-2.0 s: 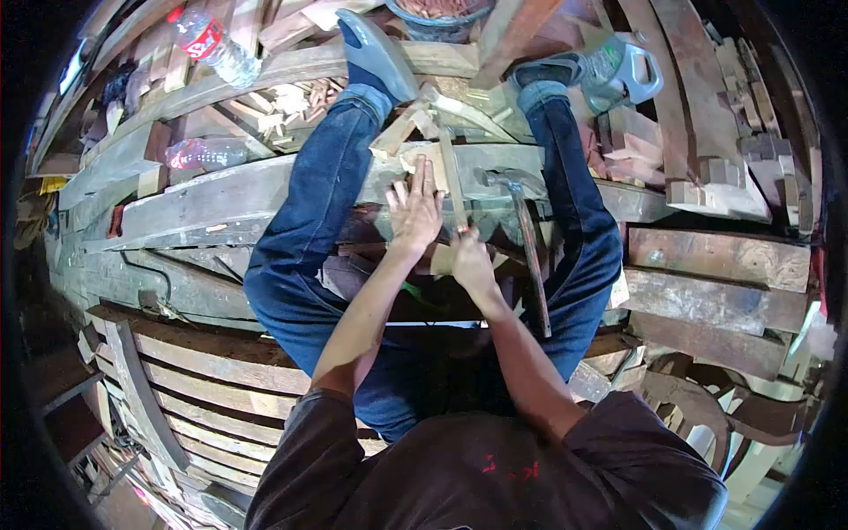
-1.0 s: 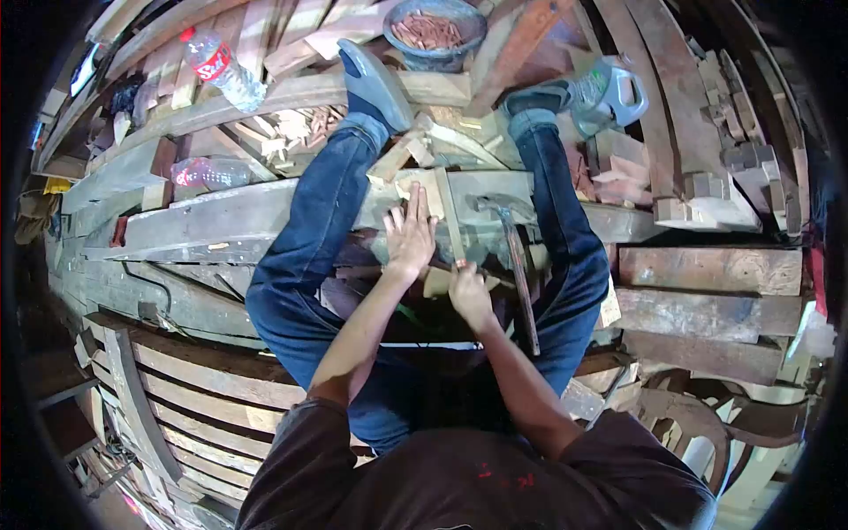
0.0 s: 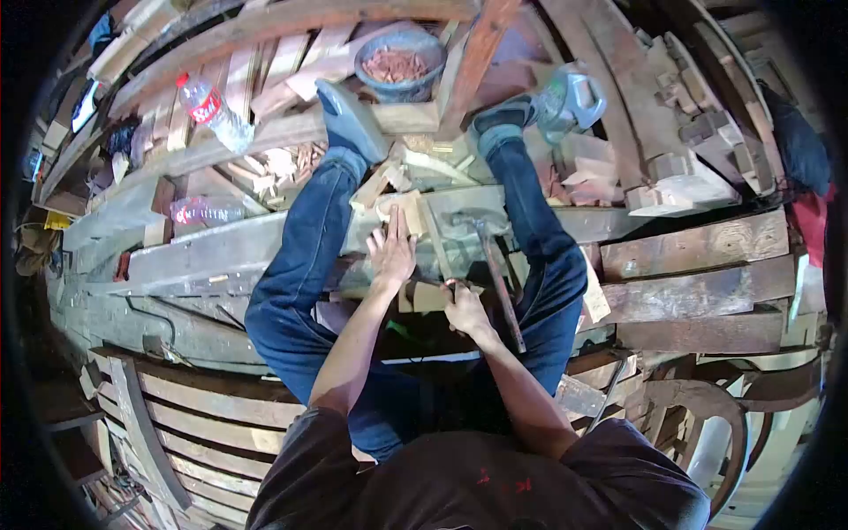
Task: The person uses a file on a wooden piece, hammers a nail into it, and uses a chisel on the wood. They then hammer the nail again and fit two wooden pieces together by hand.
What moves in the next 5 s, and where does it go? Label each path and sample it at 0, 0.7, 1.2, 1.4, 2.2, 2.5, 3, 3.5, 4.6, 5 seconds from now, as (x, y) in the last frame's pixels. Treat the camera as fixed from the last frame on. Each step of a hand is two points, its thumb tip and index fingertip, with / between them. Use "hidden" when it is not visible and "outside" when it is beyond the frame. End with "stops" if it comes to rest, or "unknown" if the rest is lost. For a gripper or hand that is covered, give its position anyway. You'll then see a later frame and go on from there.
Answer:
flat file with red-black handle: (440, 254) (499, 278) (507, 282) (524, 288) (690, 367) (731, 378) (722, 364) (719, 368) (705, 374) (705, 375)
claw hammer: (496, 274) (496, 274) (496, 274) (487, 275) (468, 292) (457, 346) (460, 450) (401, 488) outside outside
left hand: (413, 237)/(399, 211) (404, 263)/(403, 233) (428, 271)/(426, 252) (488, 301)/(487, 311) (451, 307)/(444, 319) (427, 362)/(416, 372) (381, 461)/(373, 462) (321, 447)/(332, 444) (354, 502)/(363, 491) (372, 503)/(379, 495)
right hand: (444, 293)/(450, 293) (501, 320)/(497, 322) (506, 321)/(500, 311) (521, 321)/(514, 324) (677, 386)/(666, 387) (711, 392)/(701, 396) (704, 379)/(693, 382) (697, 384)/(691, 385) (684, 387)/(680, 388) (685, 388)/(680, 390)

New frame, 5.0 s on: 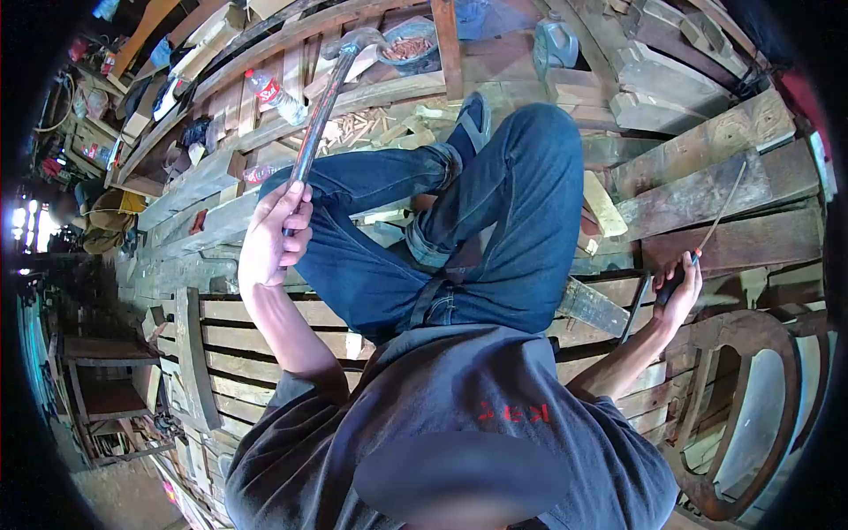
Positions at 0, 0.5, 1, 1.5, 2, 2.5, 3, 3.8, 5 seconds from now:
flat file with red-black handle: (709, 235) (702, 228) (677, 196) (623, 162) (623, 162) (655, 178) (654, 185) (644, 175) (623, 161)
claw hammer: (315, 126) (353, 128) (376, 141) (430, 155) (430, 158) (468, 104) stops
left hand: (297, 180)/(308, 196) (332, 166)/(338, 185) (366, 163)/(365, 178) (416, 168)/(410, 183) (423, 184)/(413, 189) (266, 162)/(274, 158) (383, 243)/(381, 245) (394, 258)/(391, 257) (283, 212)/(278, 203)
right hand: (688, 253)/(683, 257) (685, 248)/(677, 258) (662, 223)/(656, 238) (616, 188)/(613, 199) (615, 193)/(613, 203) (644, 207)/(640, 217) (645, 207)/(642, 220) (635, 200)/(632, 210) (616, 188)/(614, 196)

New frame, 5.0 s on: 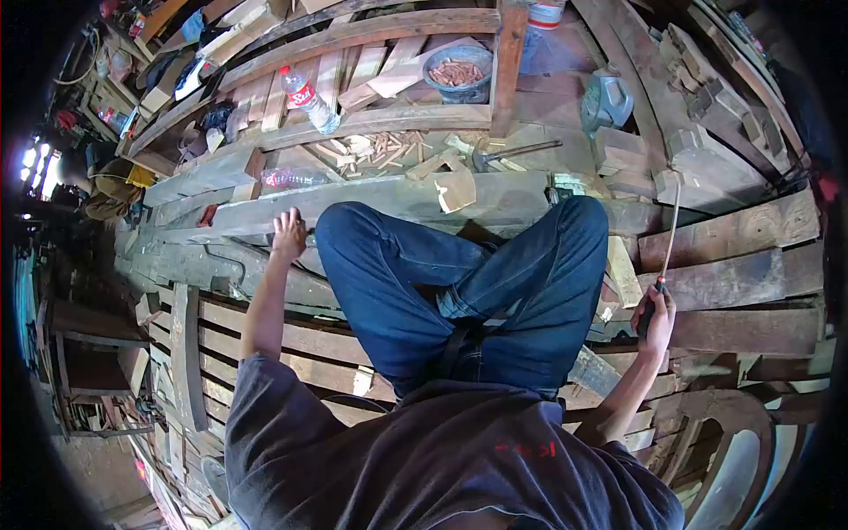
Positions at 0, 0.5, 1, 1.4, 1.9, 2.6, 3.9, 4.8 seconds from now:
flat file with red-black handle: (666, 260) (647, 243) (576, 205) (452, 190) (430, 209) (404, 200) stops
claw hammer: (514, 151) (514, 151) (514, 151) (514, 151) (514, 151) (514, 151) (517, 150) (533, 141)
green-handled chisel: hidden (337, 173) (365, 188) (365, 188) (364, 185) (352, 185) (349, 192) (349, 192)
left hand: (302, 232)/(297, 222) (322, 184)/(316, 181) (354, 198)/(352, 193) (357, 196)/(347, 186) (366, 192)/(358, 183) (354, 191)/(340, 181) (470, 157)/(468, 153) (451, 123)/(449, 123)
right hand: (654, 286)/(650, 292) (636, 271)/(633, 276) (572, 239)/(570, 243) (463, 218)/(462, 214) (440, 233)/(442, 225) (416, 228)/(427, 221) (506, 158)/(506, 151) (528, 141)/(529, 140)

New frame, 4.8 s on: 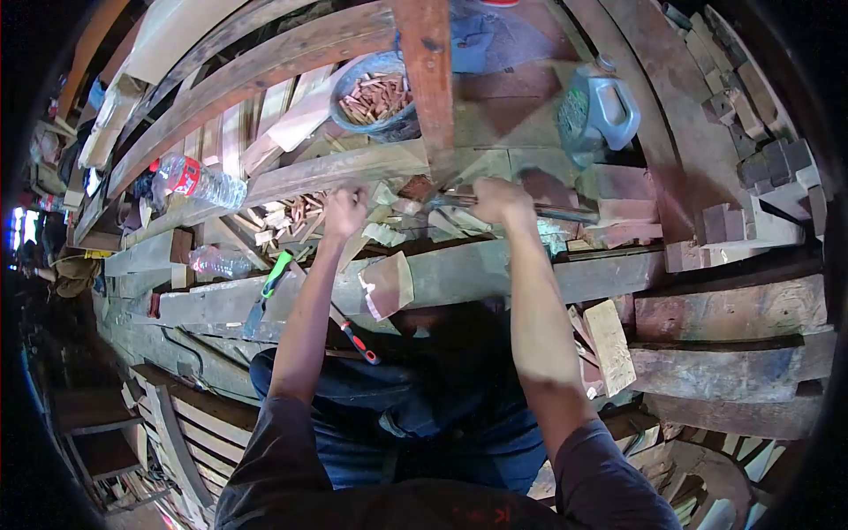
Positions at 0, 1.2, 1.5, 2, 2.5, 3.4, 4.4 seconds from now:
claw hammer: (488, 204) (541, 227) (539, 231) (528, 234) (524, 236) (446, 291) (408, 348)
thin metal nail: hidden hidden (414, 274) (403, 287) (396, 283) (381, 292) hidden
left hand: (366, 190)/(366, 187) (394, 216)/(386, 221) (400, 279)/(388, 276) (383, 304)/(383, 293) (387, 288)/(387, 281) (370, 301)/(366, 291) (365, 299)/(363, 296)
right hand: (480, 207)/(483, 200) (526, 226)/(533, 214) (514, 230)/(525, 216) (497, 240)/(510, 224) (496, 239)/(508, 223) (442, 303)/(455, 282) (392, 331)/(404, 323)

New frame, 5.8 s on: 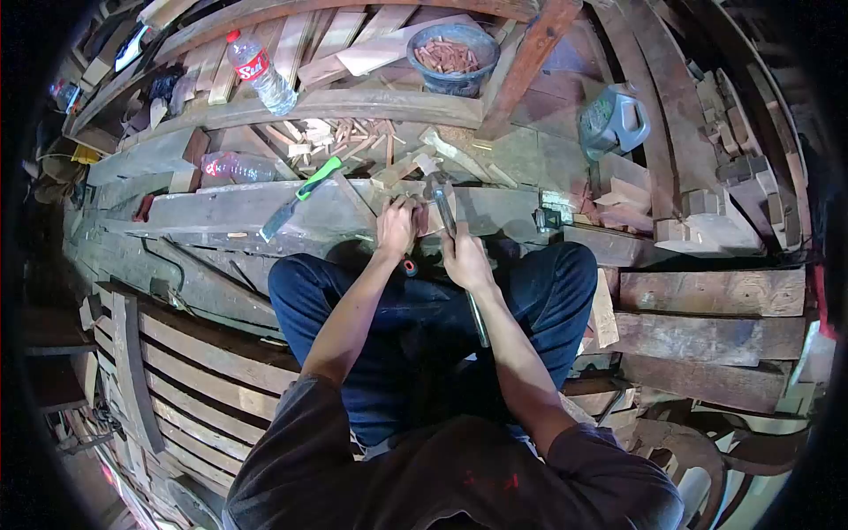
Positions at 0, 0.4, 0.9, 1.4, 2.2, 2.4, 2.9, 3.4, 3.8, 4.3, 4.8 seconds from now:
claw hammer: (454, 241) (452, 242) (455, 243) (456, 242) (456, 240) (450, 247) (492, 238) (524, 246) (503, 250) (496, 248) (482, 244)
left hand: (415, 210)/(415, 207) (417, 211)/(418, 208) (417, 211)/(417, 207) (416, 210)/(417, 208) (417, 214)/(417, 211) (419, 212)/(421, 206) (423, 211)/(427, 206) (461, 216)/(469, 205) (455, 213)/(459, 203) (450, 208)/(450, 204) (447, 211)/(448, 205)
right hand: (446, 231)/(456, 229) (444, 241)/(455, 238) (446, 241)/(457, 238) (447, 240)/(458, 237) (447, 242)/(457, 239) (444, 242)/(455, 239) (485, 225)/(490, 226) (518, 230)/(520, 232) (498, 237)/(505, 236) (491, 237)/(497, 234) (475, 240)/(485, 233)

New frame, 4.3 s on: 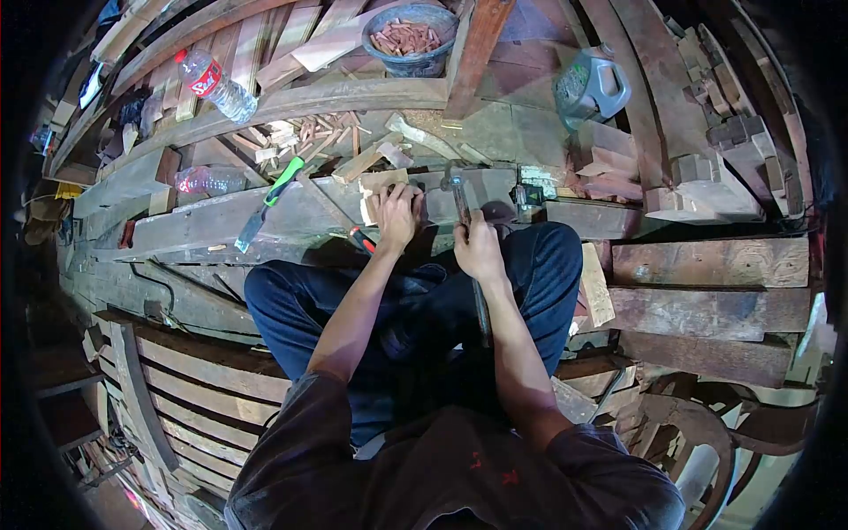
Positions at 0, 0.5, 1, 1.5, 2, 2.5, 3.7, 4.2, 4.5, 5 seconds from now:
claw hammer: (468, 236) (452, 233) (450, 230) (450, 230) (449, 229) (474, 235) (442, 232) (445, 240) (449, 238) (449, 226)
right hand: (460, 224)/(468, 220) (444, 229)/(455, 220) (443, 230)/(452, 223) (442, 226)/(454, 220) (443, 227)/(452, 220) (467, 231)/(461, 220) (437, 241)/(443, 231) (441, 248)/(448, 244) (445, 246)/(450, 243) (445, 238)/(453, 231)

